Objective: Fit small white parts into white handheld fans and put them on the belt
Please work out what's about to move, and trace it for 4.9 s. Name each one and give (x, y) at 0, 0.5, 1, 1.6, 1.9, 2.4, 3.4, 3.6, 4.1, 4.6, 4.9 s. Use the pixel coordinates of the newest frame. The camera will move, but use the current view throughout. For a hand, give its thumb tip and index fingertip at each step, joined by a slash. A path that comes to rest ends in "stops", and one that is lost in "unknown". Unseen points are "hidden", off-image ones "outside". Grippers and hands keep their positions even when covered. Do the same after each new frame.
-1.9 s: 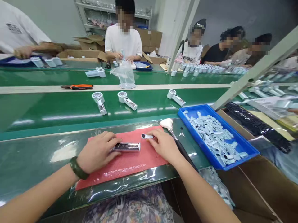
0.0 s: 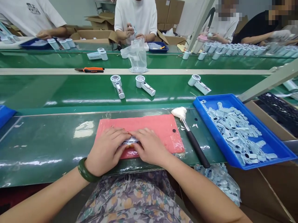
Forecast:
white handheld fan: (128, 142) (127, 140) (125, 138) (125, 138) (129, 139) (126, 119) (125, 122) (128, 123) (128, 123) (128, 122) (126, 119)
mallet with white wrapped head: (189, 134) (189, 134) (189, 134) (189, 134) (189, 134) (188, 127) (148, 133) (156, 130) (162, 129) (190, 127) (191, 126)
small white part with black dot: (131, 141) hidden hidden (128, 137) (131, 138) (126, 119) hidden hidden hidden (129, 123) (127, 119)

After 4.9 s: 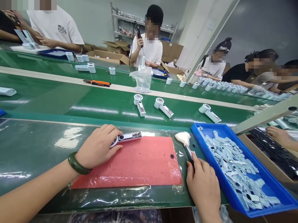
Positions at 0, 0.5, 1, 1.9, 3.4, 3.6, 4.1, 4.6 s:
white handheld fan: (125, 138) (124, 137) (131, 152) (136, 152) (136, 153) (135, 153) (134, 156) (135, 155)
mallet with white wrapped head: (190, 154) (190, 155) (194, 162) stops
small white part with black dot: (125, 137) (125, 136) (134, 150) hidden hidden hidden (136, 155) (137, 155)
left hand: (119, 144)/(121, 136) (120, 142)/(121, 138) (128, 161)/(130, 143) (127, 166)/(129, 154) (127, 165)/(130, 153) (128, 165)/(130, 152) (129, 164)/(130, 149) (129, 164)/(131, 149)
right hand: (190, 164)/(192, 156) (191, 163)/(191, 155) (137, 158)/(134, 155) (137, 158)/(136, 162) (137, 158)/(136, 162) (136, 160)/(135, 163) (136, 165)/(134, 158) (136, 164)/(133, 158)

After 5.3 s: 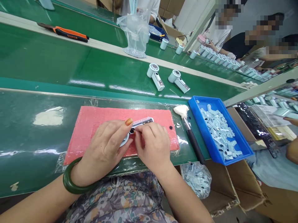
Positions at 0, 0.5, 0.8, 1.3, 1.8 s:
white handheld fan: (135, 128) (134, 126) (135, 126) (133, 128) (144, 121)
small white part with black dot: (134, 129) (134, 129) (135, 128) (135, 127) (133, 119)
left hand: (130, 137)/(134, 121) (128, 138)/(133, 122) (129, 138)/(135, 124) (129, 137)/(128, 117) (127, 131)/(128, 112)
right hand: (138, 131)/(136, 132) (138, 129)/(137, 133) (137, 132)/(135, 134) (138, 150)/(137, 153) (150, 142)/(152, 146)

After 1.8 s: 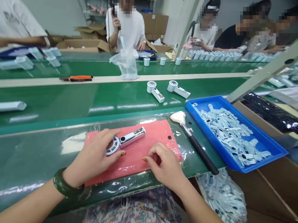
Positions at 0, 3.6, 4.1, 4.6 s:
white handheld fan: (125, 140) (157, 90) stops
white handheld fan: (10, 107) (129, 146) (121, 144) (125, 156)
small white part with black dot: hidden (150, 142) (128, 144) (133, 155)
left hand: (123, 149)/(122, 132) (128, 150)/(130, 139) unknown
right hand: (147, 157)/(150, 161) (158, 146)/(155, 144) (130, 146)/(130, 143) (129, 161)/(127, 147)

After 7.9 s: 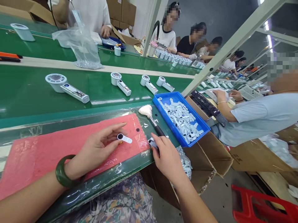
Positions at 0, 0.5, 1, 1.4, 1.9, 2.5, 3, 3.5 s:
small white part with black dot: (124, 138) (116, 129) (107, 121) (110, 123) (110, 124) (107, 119) (91, 121) (89, 121)
small white part with black dot: (152, 143) (131, 127) stops
small white part with black dot: (146, 132) (135, 123) (125, 120) stops
left hand: (124, 140)/(126, 125) (114, 131)/(113, 115) (106, 122)/(102, 109) (110, 123)/(107, 111) (110, 124)/(107, 112) (101, 122)/(99, 102) (87, 118)/(90, 110) (85, 118)/(89, 112)
right hand: (155, 147)/(151, 136) (136, 130)/(133, 115) (134, 121)/(126, 120) (133, 133)/(130, 132) (132, 147)/(130, 149) (112, 124)/(107, 116) (97, 124)/(91, 125) (99, 130)/(89, 123)

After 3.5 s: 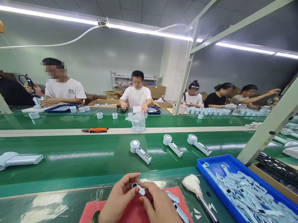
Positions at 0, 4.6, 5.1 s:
white handheld fan: (19, 160) (36, 172) outside
small white part with black dot: (139, 189) (135, 219) (131, 216)
left hand: (140, 188)/(140, 178) (34, 172)/(38, 167) outside/(112, 220)
right hand: (145, 202)/(137, 190) (140, 215)/(135, 220) (138, 219)/(133, 218)

